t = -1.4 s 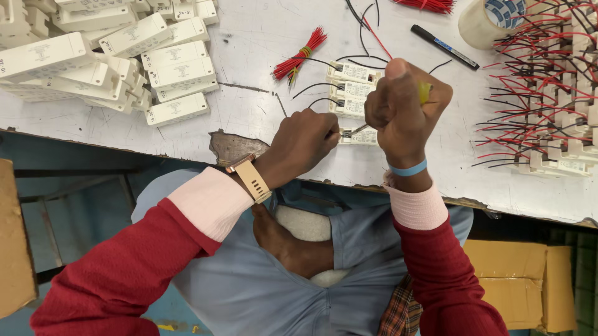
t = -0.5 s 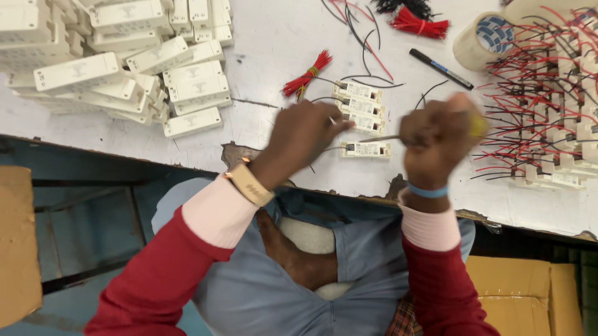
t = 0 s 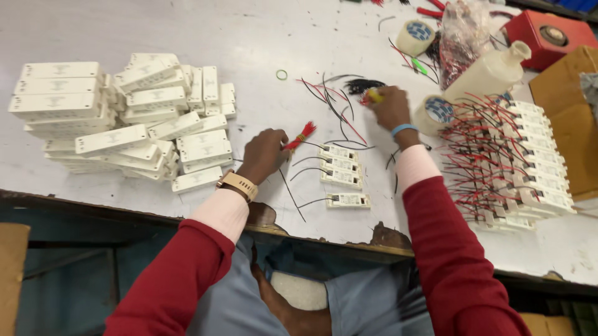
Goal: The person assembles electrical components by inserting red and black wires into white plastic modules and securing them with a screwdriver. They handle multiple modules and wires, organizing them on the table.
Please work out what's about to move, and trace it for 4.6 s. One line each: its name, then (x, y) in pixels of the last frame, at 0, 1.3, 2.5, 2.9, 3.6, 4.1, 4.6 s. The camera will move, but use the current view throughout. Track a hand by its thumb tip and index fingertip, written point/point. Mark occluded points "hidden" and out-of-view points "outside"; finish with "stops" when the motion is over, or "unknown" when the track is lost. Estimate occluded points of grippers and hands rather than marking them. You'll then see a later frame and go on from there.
yellow-handled screwdriver: (385, 101) (346, 108) (332, 155) (367, 115) (363, 113) (362, 117) (365, 119)
red wire bundle with yellow band: (297, 141) (282, 127) stops
few thin red wires: (338, 110) (295, 92) (353, 115) (316, 116) (316, 117) (305, 134) (296, 122)
left hand: (288, 155)/(284, 145) (299, 110)/(297, 98) (318, 104)/(324, 110) (310, 123)/(316, 116) (315, 127)/(319, 121) (311, 143)/(311, 142) (301, 135)/(303, 131)
right hand: (365, 103)/(372, 93) (316, 99)/(316, 104) (313, 147)/(324, 145) (390, 78)/(383, 101) (373, 80)/(375, 108) (375, 77)/(376, 108) (386, 78)/(381, 111)

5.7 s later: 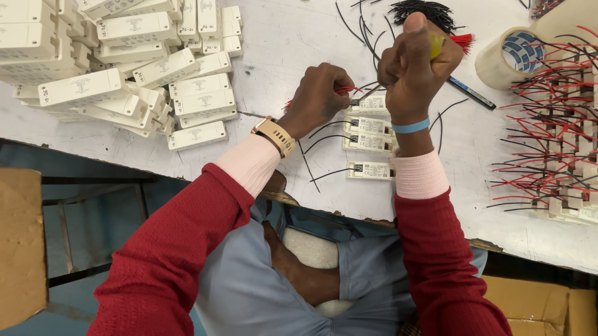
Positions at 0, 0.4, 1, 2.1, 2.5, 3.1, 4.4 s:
yellow-handled screwdriver: (400, 71) (393, 73) (395, 71) (389, 89) (388, 92) (389, 85) (402, 92)
few thin red wires: (342, 90) (341, 91) (344, 93) (336, 108) (335, 110) hidden hidden
left hand: (350, 101)/(349, 90) (349, 100)/(348, 91) (351, 99)/(349, 92) (341, 117)/(337, 117) (341, 116)/(337, 117) (342, 116)/(335, 122) (344, 124)/(339, 122)
right hand: (423, 22)/(416, 65) (407, 25)/(404, 67) (415, 25)/(411, 65) (403, 46)/(404, 85) (399, 48)/(401, 85) (394, 37)/(399, 76) (427, 50)/(426, 90)

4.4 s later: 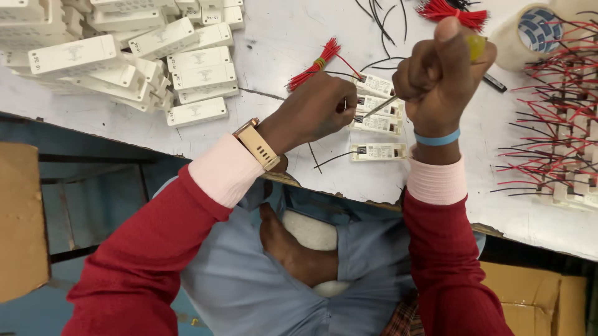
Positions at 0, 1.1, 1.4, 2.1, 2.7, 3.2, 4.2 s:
yellow-handled screwdriver: (423, 79) (408, 82) (408, 78) (496, 112) (442, 101) (451, 114) (470, 141)
white plastic module: (377, 152) (377, 152) (377, 152) (377, 152) (377, 152) (377, 152) (418, 176)
white plastic module: (376, 85) (376, 85) (376, 85) (376, 85) (393, 95) (398, 108) outside
white plastic module: (379, 106) (379, 106) (379, 106) (379, 106) (391, 113) (394, 122) outside
white plastic module: (377, 124) (377, 124) (377, 124) (377, 124) (386, 135) (392, 138) outside
left hand: (355, 112)/(350, 109) (358, 112)/(347, 110) (359, 116)/(351, 110) (357, 100)/(353, 101) (363, 133)/(378, 82) (358, 119)/(363, 101) (383, 181)/(396, 157)
right hand: (458, 32)/(449, 78) (417, 29)/(424, 72) (424, 25)/(427, 66) (507, 63)/(505, 105) (393, 118)/(415, 79) (387, 146)/(391, 86) outside

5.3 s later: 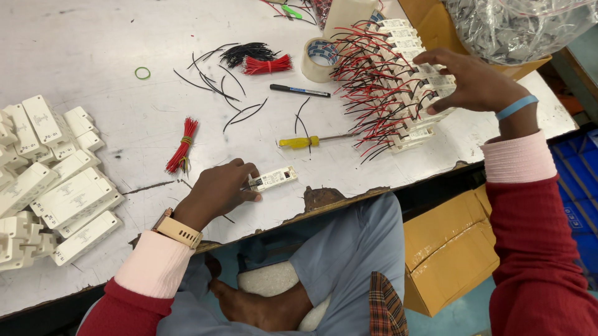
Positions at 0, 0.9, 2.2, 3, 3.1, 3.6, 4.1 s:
white plastic module: (274, 178) (273, 177) (225, 185) (199, 186) (200, 186) (202, 209) (202, 209)
white plastic module: (439, 83) (430, 93) hidden hidden hidden hidden hidden
white plastic module: (442, 95) (432, 106) hidden hidden hidden hidden hidden
red wire bundle with yellow band: (183, 146) (183, 146) (183, 146) (183, 146) (183, 146) (174, 136) (213, 145)
left hand: (259, 201)/(254, 181) (260, 199)/(255, 180) (224, 179)/(222, 174) (53, 196)/(47, 171) (90, 183)/(76, 158) (168, 140)/(168, 139) unknown
right hand: (426, 114)/(416, 62) (424, 118)/(401, 76) (241, 190)/(235, 179) (240, 186)/(232, 168) (241, 187)/(232, 171) (239, 177)/(240, 168) (227, 144)/(226, 139)

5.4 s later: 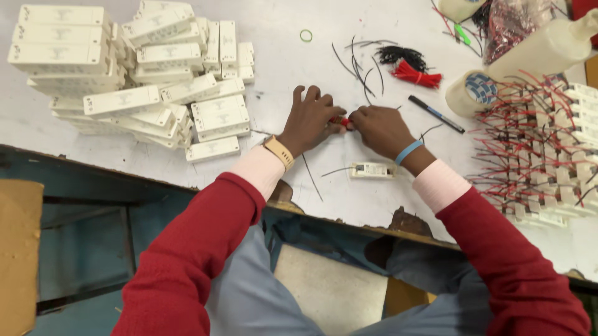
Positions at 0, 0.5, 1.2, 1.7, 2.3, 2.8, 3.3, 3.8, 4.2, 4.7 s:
yellow-handled screwdriver: (434, 161) (434, 161) (434, 161) (434, 161) (429, 174) (444, 112) (406, 118) (398, 117) (392, 117) (432, 162)
white plastic module: (372, 171) (372, 171) (372, 171) (372, 171) (372, 171) (372, 171) (371, 159) (368, 158) (368, 159) (378, 163)
red wire bundle with yellow band: (335, 119) (326, 122) (306, 118) (305, 104) stops
bunch of loose red wires: hidden hidden (365, 133) (338, 143) stops
short red wire: hidden hidden hidden hidden hidden (340, 162) (340, 166) (340, 166) (343, 166) (453, 140)
left hand: (342, 130)/(340, 117) (329, 131)/(329, 118) (313, 119)/(312, 117) (331, 116)/(331, 103) (345, 131)/(343, 130) (339, 163)/(332, 158) (336, 167)/(330, 163) (337, 169)/(330, 164) (342, 169)/(335, 166) (340, 168)/(341, 169)
right hand: (356, 126)/(355, 122) (364, 133)/(358, 126) (392, 145)/(389, 143) (369, 149)/(366, 140) (403, 183)/(402, 171) (445, 108)/(444, 119) (404, 104)/(411, 138) (400, 106)/(407, 139) (387, 118)/(399, 143) (364, 181)/(367, 162)

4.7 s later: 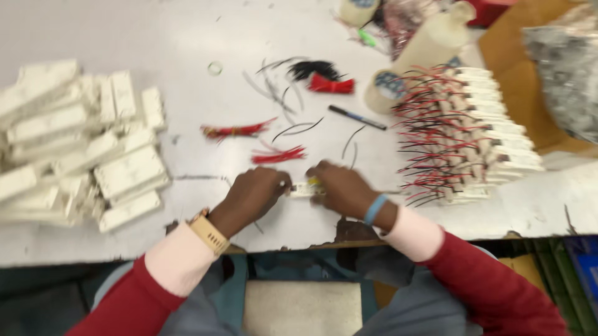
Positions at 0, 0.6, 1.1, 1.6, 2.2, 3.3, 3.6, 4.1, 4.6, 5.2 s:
yellow-handled screwdriver: (350, 188) outside outside (432, 199) (349, 241) (332, 225) (330, 221) (311, 180) (291, 190) (279, 189)
white plastic module: (308, 189) (555, 77) (538, 111) hidden hidden hidden hidden hidden hidden hidden
bunch of loose red wires: (278, 155) (278, 155) (278, 155) (278, 155) (278, 155) (273, 160) (276, 165) stops
short red wire: (383, 136) (513, 66) (496, 100) hidden hidden hidden hidden hidden hidden hidden
left hand: (284, 191)/(286, 190) (236, 162)/(229, 150) (197, 203)/(192, 157) (148, 204)/(150, 153) (149, 183)/(152, 136) (271, 168)/(268, 158) (268, 169)/(266, 168) (275, 191)/(272, 190) (279, 194)/(271, 191) (280, 194)/(276, 194)
right hand: (310, 199)/(308, 179) (564, 87)/(571, 67) (560, 117)/(546, 100) (394, 197)/(376, 176) (327, 243)/(314, 219) (302, 224)/(298, 207) (301, 217)/(302, 205) (352, 126)/(346, 164) (323, 135)/(332, 177) (308, 141)/(325, 178)

